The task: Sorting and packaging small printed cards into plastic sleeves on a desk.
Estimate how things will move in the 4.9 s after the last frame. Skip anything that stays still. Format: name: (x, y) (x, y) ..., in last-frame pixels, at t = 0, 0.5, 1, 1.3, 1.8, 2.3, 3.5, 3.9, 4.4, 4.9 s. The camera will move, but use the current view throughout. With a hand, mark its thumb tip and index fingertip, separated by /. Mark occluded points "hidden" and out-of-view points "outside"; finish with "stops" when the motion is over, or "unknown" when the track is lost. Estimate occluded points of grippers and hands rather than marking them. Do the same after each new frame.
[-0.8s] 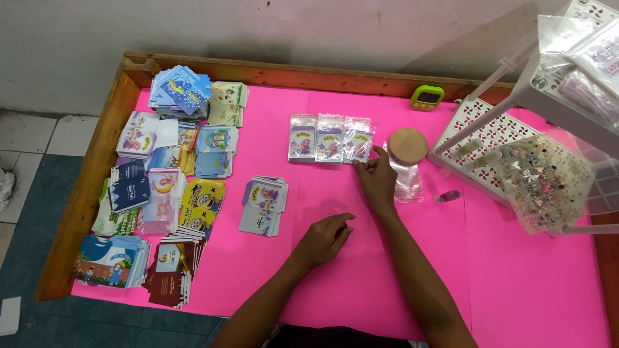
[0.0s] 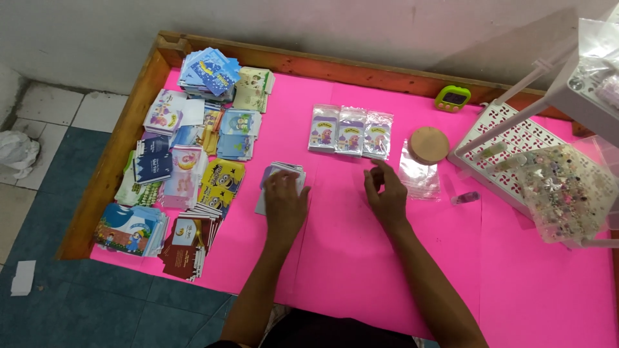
printed card with white back and flaps: (278, 189) (275, 190) (277, 191) (350, 196) (354, 225) (358, 225) (357, 212) (350, 199) stops
small purple glue tape dispenser: (465, 198) (465, 198) (465, 198) (465, 198) (465, 198) (465, 198) (462, 186) (386, 201) (376, 222) (385, 215)
left hand: (309, 186)/(298, 176) (297, 191)/(288, 183) (296, 189)/(291, 192) (343, 189)/(341, 183) (361, 205)/(358, 206) (360, 207)/(359, 206) (367, 224)/(374, 216) (350, 206)/(351, 189) (345, 202)/(348, 189) (345, 209)/(352, 197)
right hand: (366, 172)/(371, 161) (359, 212)/(360, 203) (362, 208)/(362, 202) (378, 200)/(379, 193) (367, 208)/(366, 203) (365, 213)/(365, 210) (442, 188)/(453, 186) (380, 213)/(389, 198) (371, 228)/(375, 217) (379, 219)/(388, 210)

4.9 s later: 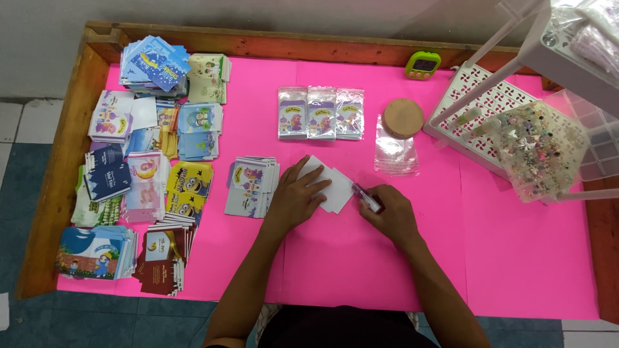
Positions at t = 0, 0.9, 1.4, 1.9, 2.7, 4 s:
small purple glue tape dispenser: (366, 197) (372, 200) (366, 196) (361, 194) (357, 218) (364, 216)
left hand: (325, 197)/(330, 183) (330, 205)/(333, 185) (328, 205)/(336, 188) (332, 206)/(332, 187) (322, 195)/(329, 186) (345, 228)/(330, 187)
right hand: (360, 202)/(368, 192) (367, 205)/(372, 193) (359, 203)/(366, 191) (353, 200)/(360, 189) (350, 226)/(357, 215) (357, 222)/(365, 212)

